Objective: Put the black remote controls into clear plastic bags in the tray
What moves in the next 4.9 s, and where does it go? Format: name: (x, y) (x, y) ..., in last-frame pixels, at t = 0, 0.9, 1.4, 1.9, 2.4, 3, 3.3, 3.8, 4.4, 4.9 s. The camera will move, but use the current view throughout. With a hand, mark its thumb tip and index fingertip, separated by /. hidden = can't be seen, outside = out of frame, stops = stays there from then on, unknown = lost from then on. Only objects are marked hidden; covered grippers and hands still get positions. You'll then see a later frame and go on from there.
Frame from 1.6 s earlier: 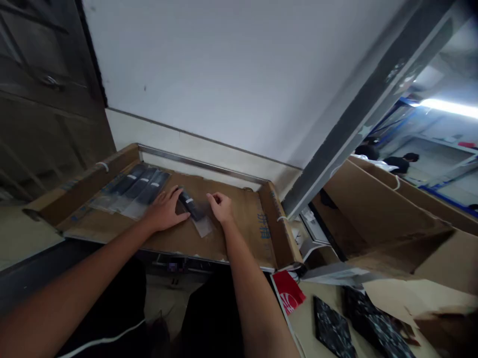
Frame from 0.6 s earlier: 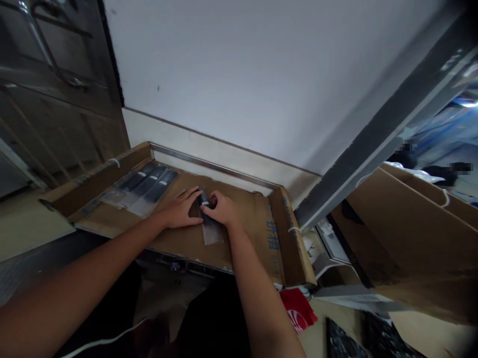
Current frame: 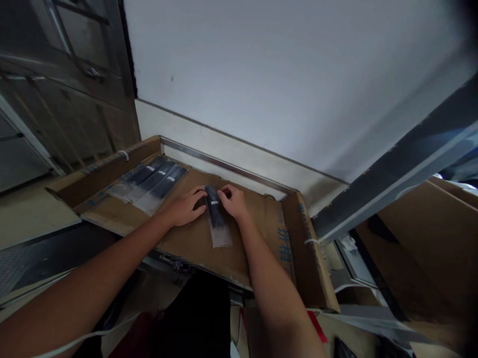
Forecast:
black remote in clear plastic bag: (215, 212) (213, 214) (217, 206) (211, 202) (210, 200) (210, 195) (210, 193) (210, 192) (212, 193) (215, 191)
left hand: (206, 207)/(210, 199) (199, 184)/(199, 179) (200, 182)/(202, 181) (191, 177)/(189, 174) (195, 179)/(190, 174) (199, 184)/(193, 174) (204, 190)/(199, 176) (205, 191)/(201, 176) (205, 190)/(200, 177) (209, 195)/(204, 180)
right hand: (219, 192)/(219, 194) (204, 208)/(216, 208) (210, 203)/(217, 200) (204, 211)/(207, 204) (206, 205)/(206, 201) (204, 199)/(207, 195) (205, 197)/(208, 189) (205, 197)/(209, 186) (208, 194)/(212, 188) (210, 192)/(215, 186)

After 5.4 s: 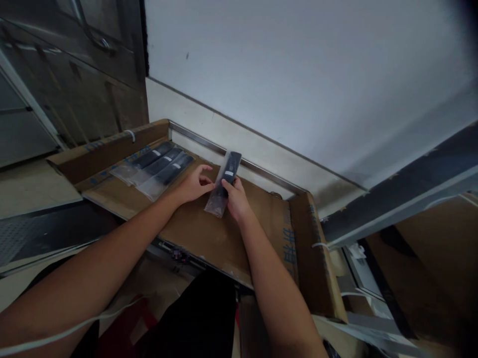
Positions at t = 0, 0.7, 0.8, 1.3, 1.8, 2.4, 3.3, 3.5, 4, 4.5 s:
black remote in clear plastic bag: (226, 181) (225, 182) (225, 183) (224, 182) (224, 183) (254, 212) (284, 224) (283, 229) stops
left hand: (216, 186)/(212, 171) (216, 186)/(213, 174) (217, 189)/(214, 175) (212, 186)/(213, 175) (214, 183)/(213, 176) (213, 180)/(211, 178) stops
right hand: (223, 180)/(228, 176) (222, 180)/(227, 177) (223, 180)/(227, 177) (224, 180)/(227, 177) (223, 181)/(227, 177) (249, 196)/(263, 193) (272, 201)/(276, 197) (263, 199)/(266, 196) (261, 196)/(266, 196) (260, 195)/(264, 197)

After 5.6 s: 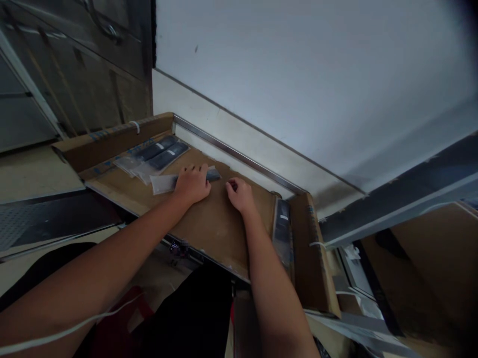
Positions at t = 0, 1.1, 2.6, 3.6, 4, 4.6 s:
black remote control: (200, 178) (216, 181) hidden (222, 197) stops
clear plastic bag: (184, 181) (202, 181) hidden (227, 209) stops
left hand: (208, 181)/(207, 171) (214, 188)/(217, 170) (212, 183)/(213, 181) (213, 170)/(205, 188) (213, 171)/(204, 188) (214, 168)/(209, 183)
right hand: (228, 184)/(226, 184) (234, 172)/(235, 177) unknown

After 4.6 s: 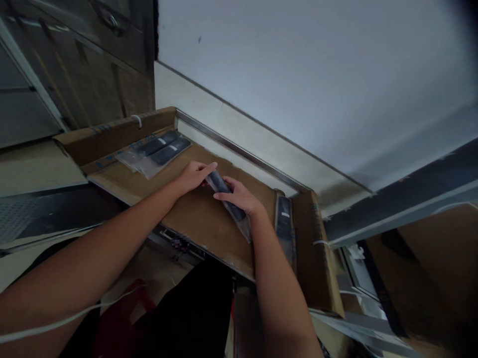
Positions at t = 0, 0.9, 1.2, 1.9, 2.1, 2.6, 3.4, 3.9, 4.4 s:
black remote control: (226, 195) (221, 188) (221, 189) (219, 186) (221, 184) (221, 183) (220, 183) stops
clear plastic bag: (230, 203) (230, 193) (230, 194) (227, 189) (229, 189) (227, 187) (225, 186) stops
left hand: (217, 164)/(211, 179) (213, 160)/(202, 174) (212, 161)/(203, 174) (206, 157)/(200, 170) (211, 159)/(202, 173) (213, 160)/(202, 173) (208, 156)/(202, 170) (214, 165)/(205, 170) (216, 165)/(211, 172)
right hand: (216, 195)/(214, 182) (216, 191)/(214, 172) (216, 191)/(215, 173) (219, 192)/(222, 178) (222, 191)/(221, 179) (223, 192)/(222, 177) (221, 192)/(221, 179) (218, 189)/(221, 178) (210, 188)/(214, 176)

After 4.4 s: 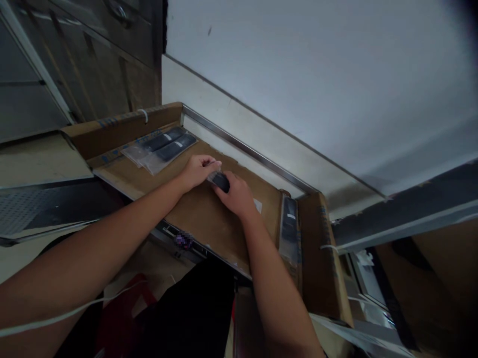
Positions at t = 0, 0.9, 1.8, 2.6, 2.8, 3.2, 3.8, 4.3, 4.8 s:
black remote control: (224, 185) (227, 175) (232, 179) (247, 185) (252, 184) (245, 194) (234, 192) (216, 178) (216, 178)
clear plastic bag: (227, 186) (218, 164) (217, 162) (209, 159) (207, 159) (208, 159) (203, 151) (181, 144) (203, 156)
left hand: (222, 163)/(217, 170) (214, 155)/(213, 160) (214, 151)/(213, 156) unknown
right hand: (216, 187)/(220, 174) (225, 186)/(231, 175) (230, 187)/(234, 175) (246, 194)/(247, 178) (245, 188)/(252, 182) (243, 184)/(251, 180) (233, 182)/(239, 177) (223, 184)/(226, 177) (226, 179)/(228, 176)

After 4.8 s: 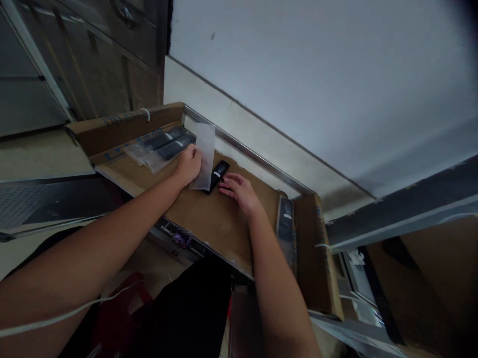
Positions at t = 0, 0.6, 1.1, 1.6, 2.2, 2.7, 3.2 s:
black remote in clear plastic bag: (286, 226) (291, 225) (264, 213) (211, 188) (200, 190) stops
black remote control: (217, 175) (217, 175) (217, 175) (217, 175) (226, 179) (254, 191) (275, 200)
clear plastic bag: (203, 156) (209, 162) (212, 169) (209, 155) (201, 149) (202, 157) (204, 155)
left hand: (200, 150)/(200, 156) (206, 155)/(205, 161) (213, 162)/(211, 167) (208, 154)/(209, 154) (197, 148)/(199, 145) (199, 147)/(200, 147) (200, 147)/(203, 147)
right hand: (225, 179)/(227, 176) (266, 191)/(279, 188) (255, 197)/(264, 192) (236, 167)/(234, 167) (222, 184)/(235, 171) unknown

